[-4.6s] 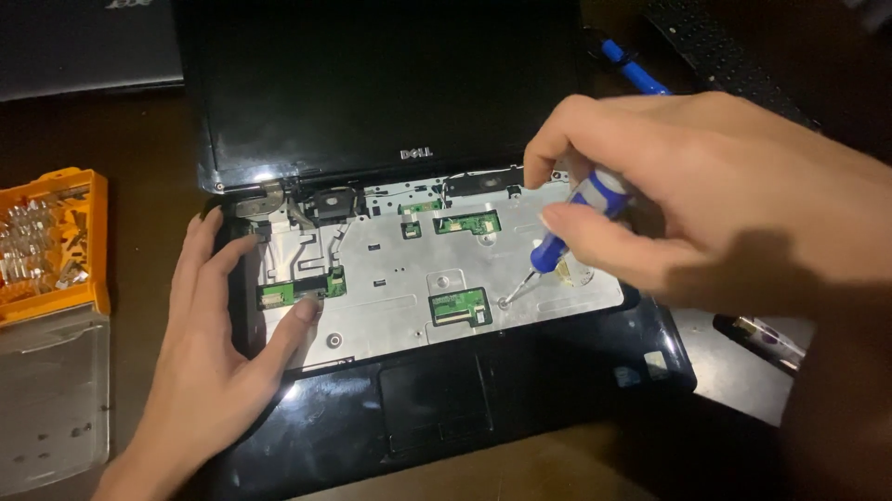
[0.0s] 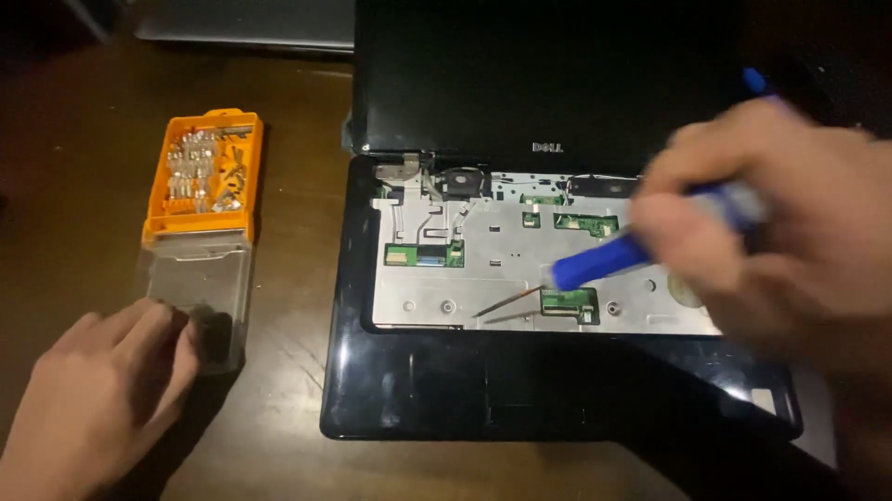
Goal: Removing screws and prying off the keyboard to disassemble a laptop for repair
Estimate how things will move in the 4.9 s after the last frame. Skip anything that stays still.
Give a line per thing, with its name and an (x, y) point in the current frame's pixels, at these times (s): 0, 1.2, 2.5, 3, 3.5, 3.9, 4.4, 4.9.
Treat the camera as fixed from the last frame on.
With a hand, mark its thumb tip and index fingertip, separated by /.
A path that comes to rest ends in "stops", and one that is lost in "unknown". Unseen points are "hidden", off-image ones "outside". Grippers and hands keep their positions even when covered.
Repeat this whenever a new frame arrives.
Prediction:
blue and grey screwdriver: (613, 256) (504, 244) (431, 228) (417, 219) (447, 220) (435, 254) (436, 228) (444, 242)
left hand: (194, 342)/(162, 359) (213, 328)/(187, 358) unknown
right hand: (649, 202)/(655, 183) (498, 196)/(529, 204) (407, 207)/(459, 210) (375, 245)/(428, 229) (439, 180)/(429, 169) (386, 207)/(482, 229) (422, 248)/(455, 220) (410, 264)/(495, 246)

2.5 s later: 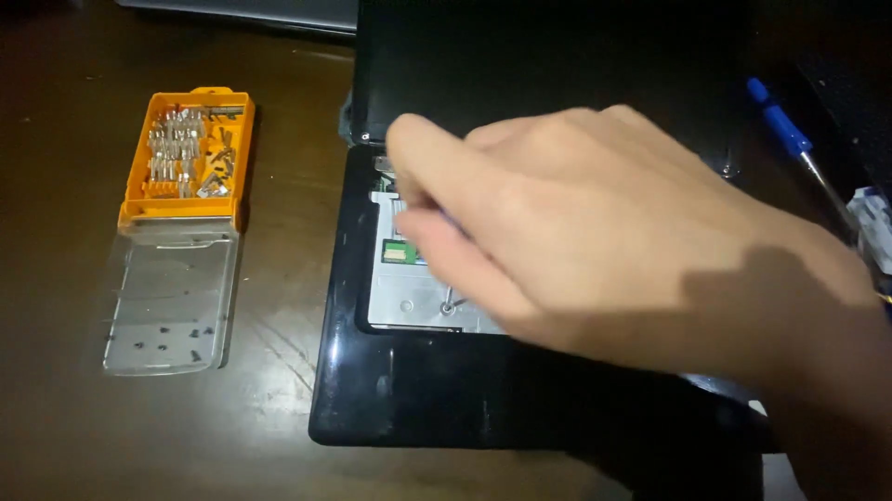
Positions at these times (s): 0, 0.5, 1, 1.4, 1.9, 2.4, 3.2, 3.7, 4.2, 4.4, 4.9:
blue and grey screwdriver: (452, 225) (437, 216) (469, 218) (456, 254) (456, 226) (465, 241) (479, 266) (487, 222) (483, 215) (477, 262) (498, 234)
right hand: (426, 202)/(482, 208) (392, 242)/(448, 227) (466, 175)/(450, 162) (405, 201)/(506, 229) (441, 247)/(476, 219) (427, 264)/(518, 247) (437, 221)/(518, 215) (405, 253)/(513, 235) (394, 258)/(496, 223) (441, 216)/(496, 209) (394, 299)/(541, 260)

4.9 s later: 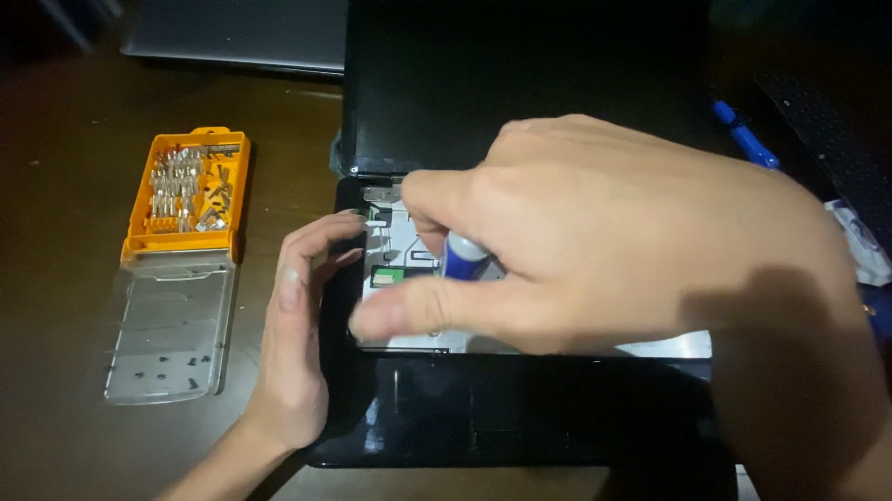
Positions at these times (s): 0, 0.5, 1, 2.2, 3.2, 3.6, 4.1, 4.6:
blue and grey screwdriver: (461, 264) (459, 274) (459, 270) (455, 253) (443, 253) (432, 285) (452, 251) (458, 255)
small dark screw: (434, 331) (433, 329) (436, 330) (433, 326) (418, 348) (417, 355) (423, 348) (429, 351)
left hand: (288, 284)/(356, 233) (275, 288)/(346, 236) (274, 284)/(347, 232) (287, 267)/(323, 222) (281, 268)/(315, 217) (280, 267)/(322, 220) stops
right hand: (367, 327)/(502, 288) (451, 292)/(476, 271) (438, 274)/(473, 258) (394, 298)/(464, 238) (461, 158)/(436, 196) (432, 230)/(429, 231) (482, 188)/(447, 206) (483, 191)/(455, 207)

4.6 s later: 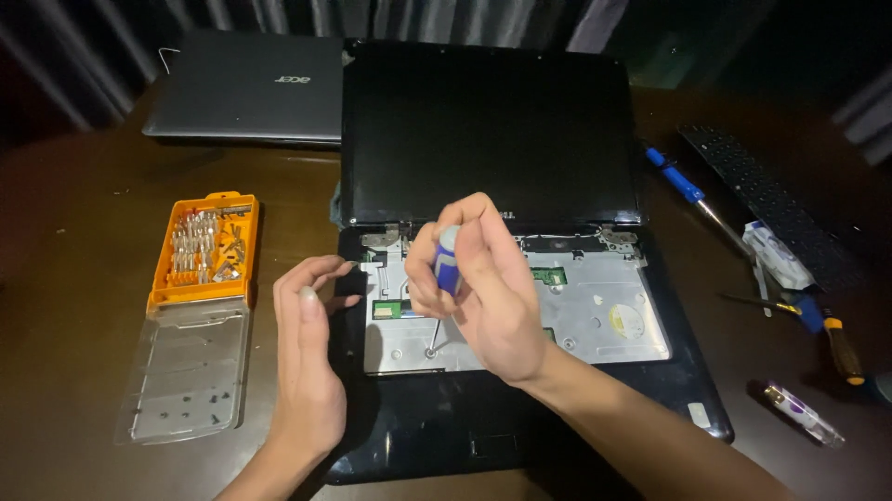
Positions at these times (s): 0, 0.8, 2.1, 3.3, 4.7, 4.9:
blue and grey screwdriver: (446, 278) (433, 264) (448, 264) (450, 274) (439, 283) (441, 279)
left hand: (303, 300)/(336, 262) (304, 300)/(347, 265) (362, 304)/(416, 319) (321, 309)/(389, 286) (316, 312)/(402, 303) (316, 312)/(403, 305)
right hand: (461, 230)/(441, 244) (448, 204)/(410, 240) (466, 206)/(430, 235) (478, 199)/(426, 265) (469, 208)/(421, 268) (490, 212)/(427, 259)

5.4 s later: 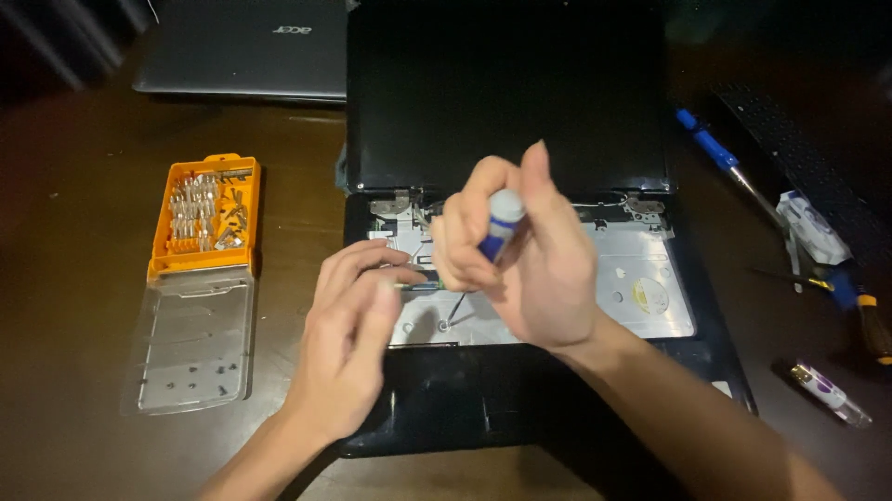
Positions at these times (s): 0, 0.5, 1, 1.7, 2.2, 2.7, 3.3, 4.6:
blue and grey screwdriver: (489, 244) (567, 218) (727, 336) (699, 334) (691, 334) (689, 334) (685, 336) hidden
left hand: (386, 295)/(421, 281) (451, 333)/(440, 327) (431, 336)/(439, 325) (420, 340)/(439, 326) (392, 344)/(428, 335) (416, 328)/(440, 334) (451, 347)/(436, 327) (189, 337)/(185, 355)
right hand: (534, 155)/(476, 237) (655, 114)/(559, 216) (796, 334)/(702, 361) (706, 323)/(678, 335) (696, 321)/(681, 335) (692, 322)/(679, 335) (691, 323)/(676, 332) (691, 319)/(673, 343)

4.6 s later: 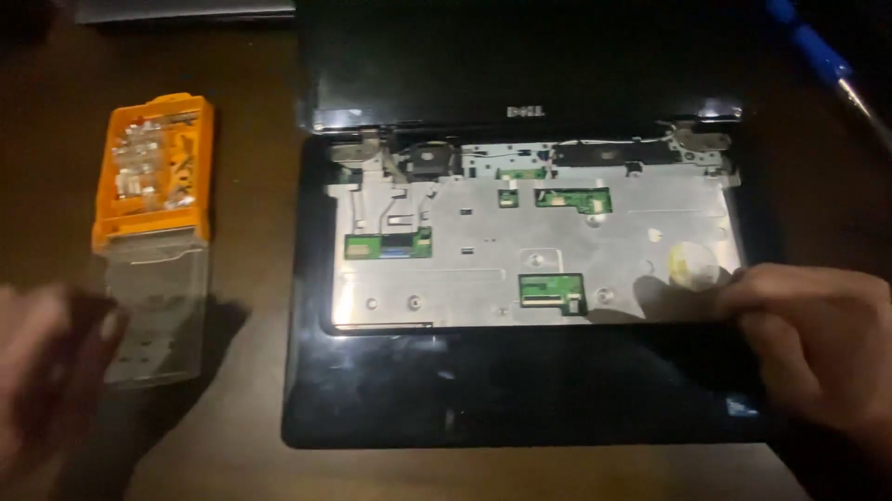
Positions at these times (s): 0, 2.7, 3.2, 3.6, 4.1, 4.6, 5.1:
blue and grey screwdriver: hidden outside outside (879, 36) (823, 73) (837, 79) (839, 70)
right hand: (743, 302)/(714, 328) outside outside outside outside outside/(878, 33) (860, 18)/outside

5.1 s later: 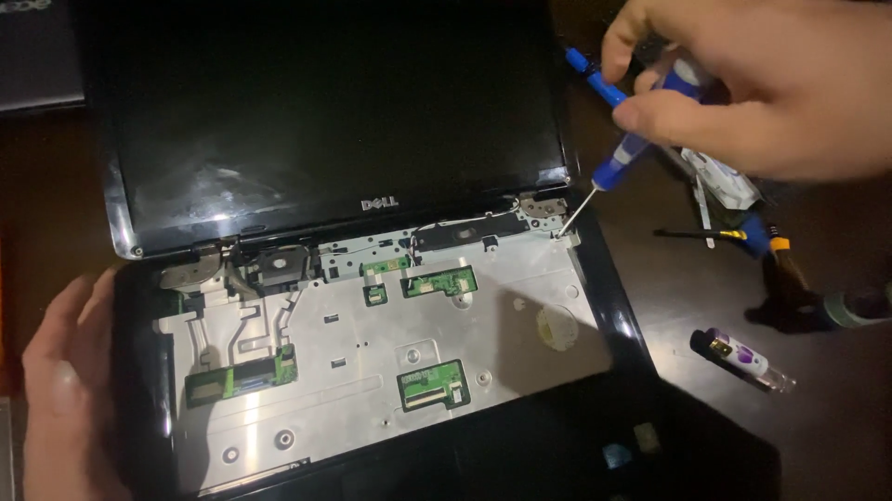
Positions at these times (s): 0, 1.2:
blue and grey screwdriver: (626, 153) (644, 150)
right hand: (629, 114)/(620, 83) (639, 98)/(642, 121)

